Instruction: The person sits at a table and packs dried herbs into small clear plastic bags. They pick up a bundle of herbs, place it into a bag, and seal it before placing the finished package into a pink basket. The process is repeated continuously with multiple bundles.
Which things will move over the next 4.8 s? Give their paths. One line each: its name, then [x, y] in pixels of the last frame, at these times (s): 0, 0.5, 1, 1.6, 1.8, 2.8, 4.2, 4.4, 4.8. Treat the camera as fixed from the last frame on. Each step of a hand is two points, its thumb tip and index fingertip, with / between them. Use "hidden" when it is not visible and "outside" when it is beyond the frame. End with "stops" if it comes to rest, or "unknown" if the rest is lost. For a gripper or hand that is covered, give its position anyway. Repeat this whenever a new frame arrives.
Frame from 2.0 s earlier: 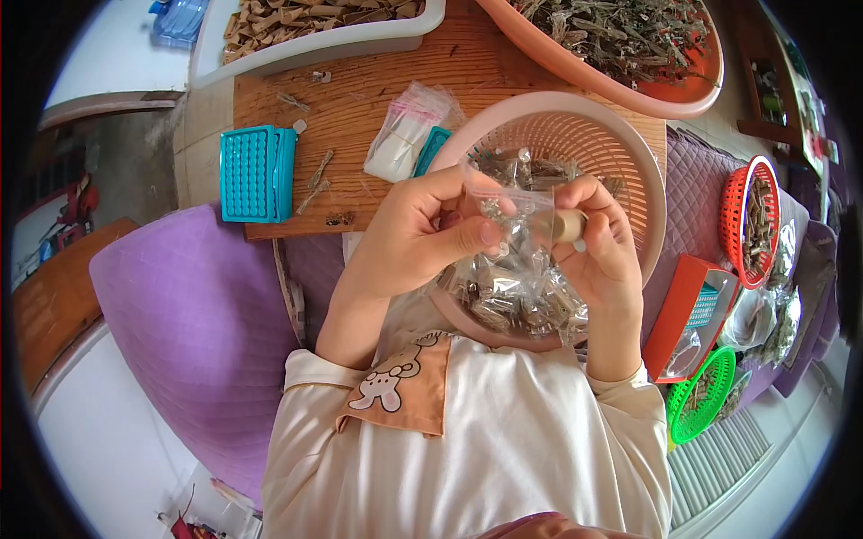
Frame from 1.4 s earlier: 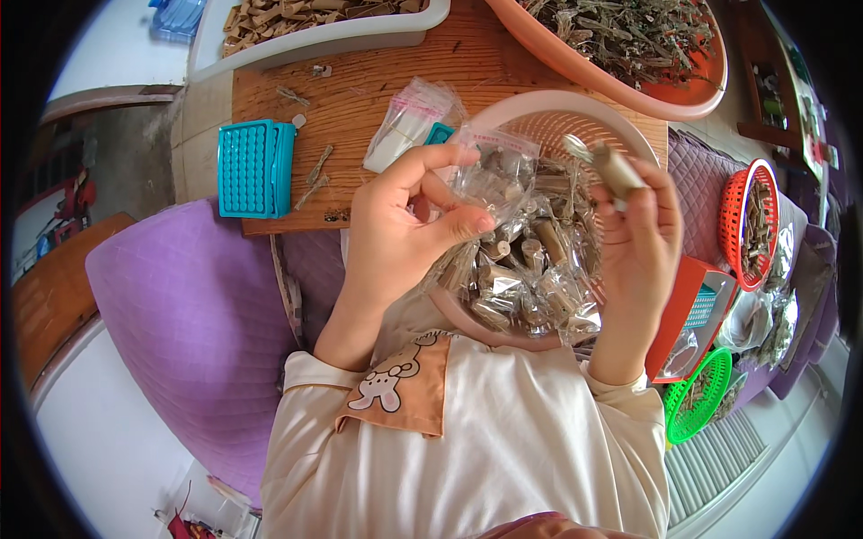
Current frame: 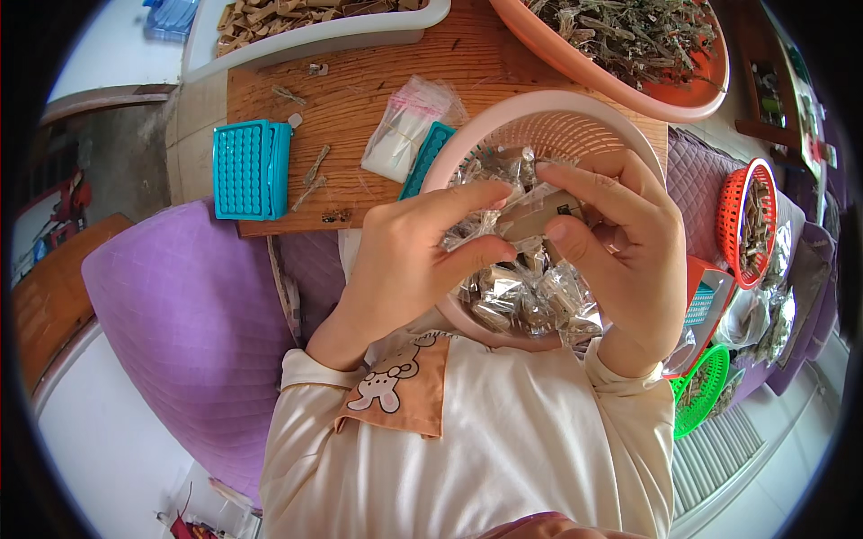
brown paper herb roll: [538, 216] [520, 206] [503, 233] [505, 216] hidden hidden [605, 200] hidden hidden
small clear plastic bag: [523, 216] [516, 210] [512, 217] [505, 205] [489, 183] [471, 226] [605, 200] hidden hidden
left hand: [506, 252]/[500, 192] [519, 232]/[508, 192] [510, 188]/[510, 170] [477, 197]/[446, 208] [493, 205]/[488, 203] [397, 150]/[401, 139] [404, 137]/[403, 141] [358, 117]/[364, 141] [431, 163]/[439, 169]
right hand: [547, 225]/[555, 175] [520, 265]/[539, 208] [537, 200]/[540, 144] [525, 190]/[516, 163] [509, 214]/[501, 172] [508, 253]/[499, 229] [618, 182]/[616, 194] [553, 231]/[558, 207] [518, 245]/[518, 229]

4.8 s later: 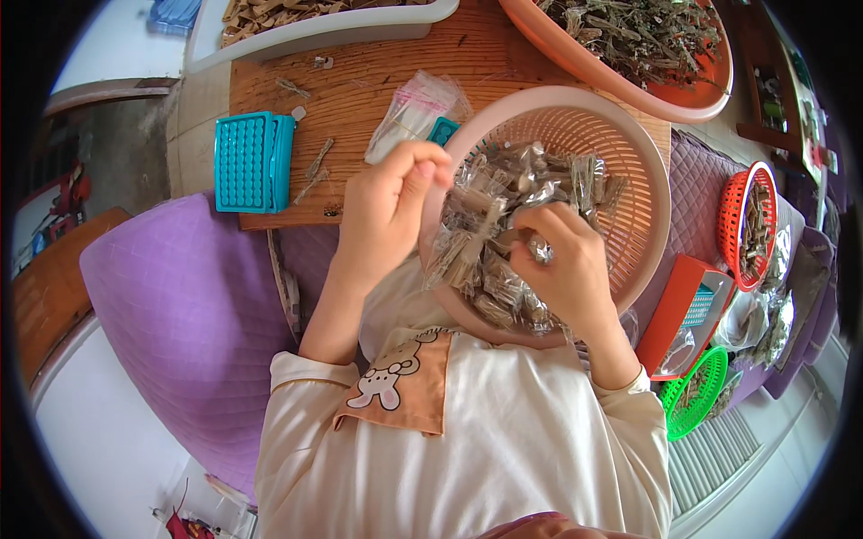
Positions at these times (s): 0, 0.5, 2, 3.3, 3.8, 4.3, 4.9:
brown paper herb roll: hidden [562, 233] [512, 213] [524, 180] [520, 178] [520, 175] [501, 193]
small clear plastic bag: hidden hidden hidden hidden hidden [347, 55] [474, 150]
pack of clear plastic bags: [415, 116] [415, 116] [415, 116] [394, 94] stops
left hand: [437, 156]/[444, 163] [483, 239]/[480, 252] [482, 242]/[469, 232] [366, 85]/[357, 95] [388, 85]/[372, 85] [359, 66]/[363, 68] [455, 190]/[467, 173]
right hand: [523, 242]/[522, 226] [534, 234]/[556, 202] [516, 234]/[512, 196] [532, 202]/[527, 167] [527, 199]/[523, 165] [528, 198]/[524, 164] [526, 205]/[496, 165]

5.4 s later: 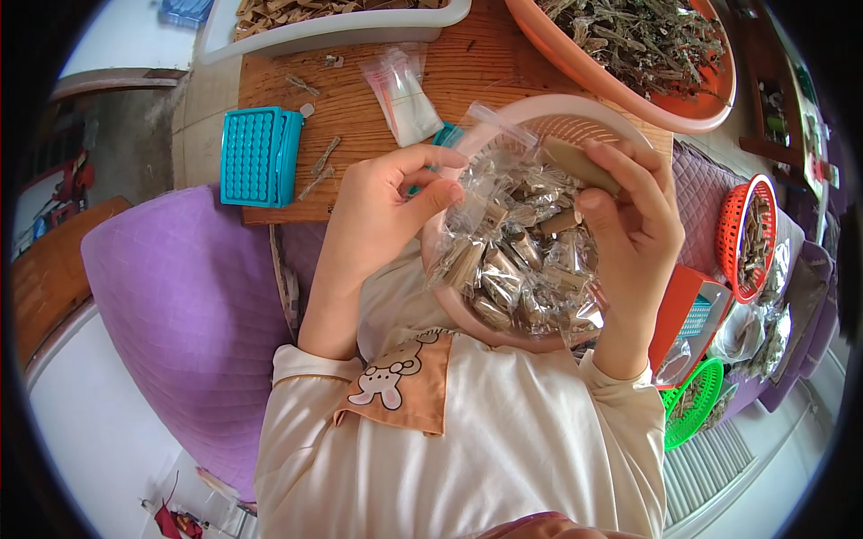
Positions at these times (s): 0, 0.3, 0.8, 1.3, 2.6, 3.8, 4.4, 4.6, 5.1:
brown paper herb roll: [580, 163] [577, 162] [579, 156] [573, 159] [533, 412] [524, 226] [526, 219] [536, 210] [537, 214]
small clear plastic bag: [494, 155] [494, 165] [485, 180] [468, 166] [508, 380] [524, 226] [536, 199] [554, 190] [548, 199]
left hand: [458, 186]/[459, 164] [459, 199]/[460, 170] [457, 186]/[459, 171] [451, 184]/[448, 159] [479, 368]/[509, 346] [521, 256]/[516, 213] [533, 227]/[525, 182] [537, 219]/[527, 173] [515, 205]/[529, 183]
right hand: [573, 193]/[587, 149] [573, 188]/[600, 149] [577, 179]/[612, 143] [574, 183]/[603, 150] [582, 409]/[555, 403] [532, 250]/[553, 206] [516, 244]/[530, 212] [563, 213]/[559, 164] [529, 211]/[522, 180]

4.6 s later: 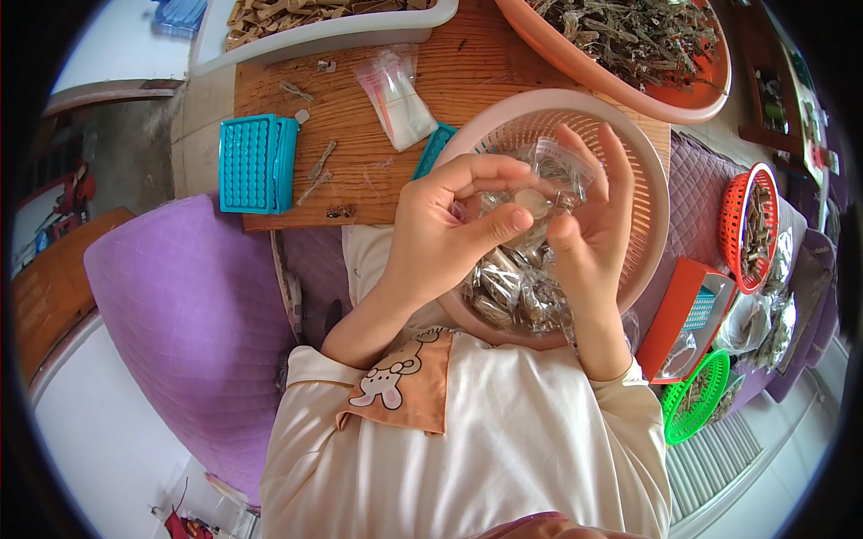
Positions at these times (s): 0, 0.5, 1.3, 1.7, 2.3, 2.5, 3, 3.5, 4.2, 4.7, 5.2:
brown paper herb roll: [529, 208] [530, 212] [531, 218] [541, 250] [560, 347] [566, 350] hidden hidden hidden hidden hidden
small clear plastic bag: [546, 186] [540, 196] [531, 212] [541, 240] [560, 344] [566, 350] hidden hidden hidden hidden hidden
brown paper herb roll: [557, 217] [557, 217] [557, 217] [557, 217] [557, 217] [557, 217] [557, 217] [565, 207] [579, 181] [523, 204] [547, 185]
left hand: [530, 217]/[519, 170] [507, 203]/[519, 181] [463, 180]/[469, 179] [527, 203]/[507, 204] [206, 84]/[206, 90] [60, 137]/[68, 135] [215, 173]/[219, 168] [484, 273]/[494, 233] [535, 242]/[528, 223] [511, 225]/[490, 199] [388, 93]/[363, 96]
right hand: [555, 210]/[550, 159] [523, 208]/[515, 178] [559, 209]/[544, 189] [586, 211]/[549, 192] [547, 342]/[585, 330] [563, 361]/[599, 345] [582, 234]/[575, 217] [580, 222]/[582, 203] [587, 194]/[568, 176] [535, 218]/[506, 192] [547, 206]/[542, 172]

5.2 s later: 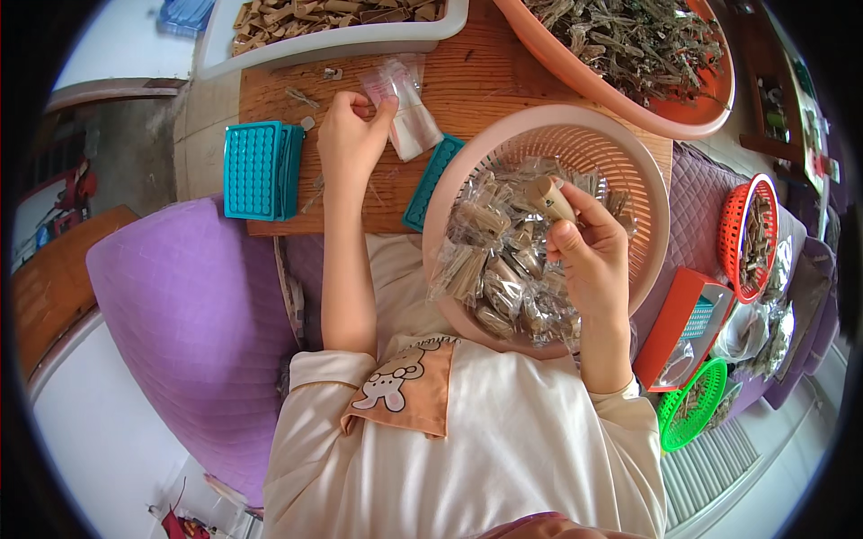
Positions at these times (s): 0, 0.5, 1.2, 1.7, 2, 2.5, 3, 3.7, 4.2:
brown paper herb roll: [552, 201] [533, 210] [566, 164] [540, 171] [516, 190] [491, 222] [493, 204] [489, 210] [486, 213]
small clear plastic bag: hidden hidden [461, 121] [488, 197] [495, 181] [491, 207] [492, 210] [497, 205] [495, 191]
left hand: [396, 103]/[371, 104] [369, 88]/[364, 93] [450, 167]/[436, 135] [470, 224]/[463, 176] [474, 223]/[467, 172] [491, 245]/[483, 201] [497, 226]/[492, 181] [494, 205]/[501, 173] [483, 178]/[484, 146]
right hand: [551, 222]/[547, 187] [536, 227]/[529, 196] [573, 196]/[584, 160] [557, 184]/[565, 150] [535, 195]/[539, 172] [522, 224]/[510, 197] [511, 201]/[516, 179] [487, 248]/[500, 199] [514, 190]/[508, 158]

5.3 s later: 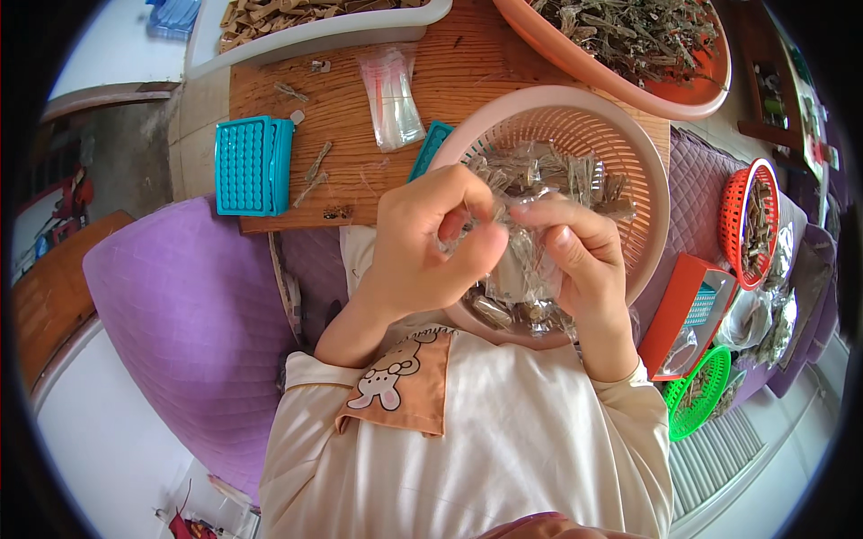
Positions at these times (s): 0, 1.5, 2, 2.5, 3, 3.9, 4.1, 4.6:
brown paper herb roll: hidden hidden [585, 239] [592, 298] [573, 234] [582, 191] [563, 187] [538, 179]
left hand: [487, 210]/[484, 214] [489, 242]/[498, 232] [517, 198]/[525, 162] [541, 226]/[539, 250] [487, 192]/[477, 193] [379, 89]/[356, 78] [375, 84]/[361, 83] [353, 71]/[353, 74]
right hand: [554, 227]/[515, 207] [575, 225]/[570, 215] [593, 234]/[574, 229] [615, 293]/[566, 283] [566, 249]/[576, 219] [594, 197]/[583, 172] [577, 204]/[565, 168] [548, 202]/[542, 166]

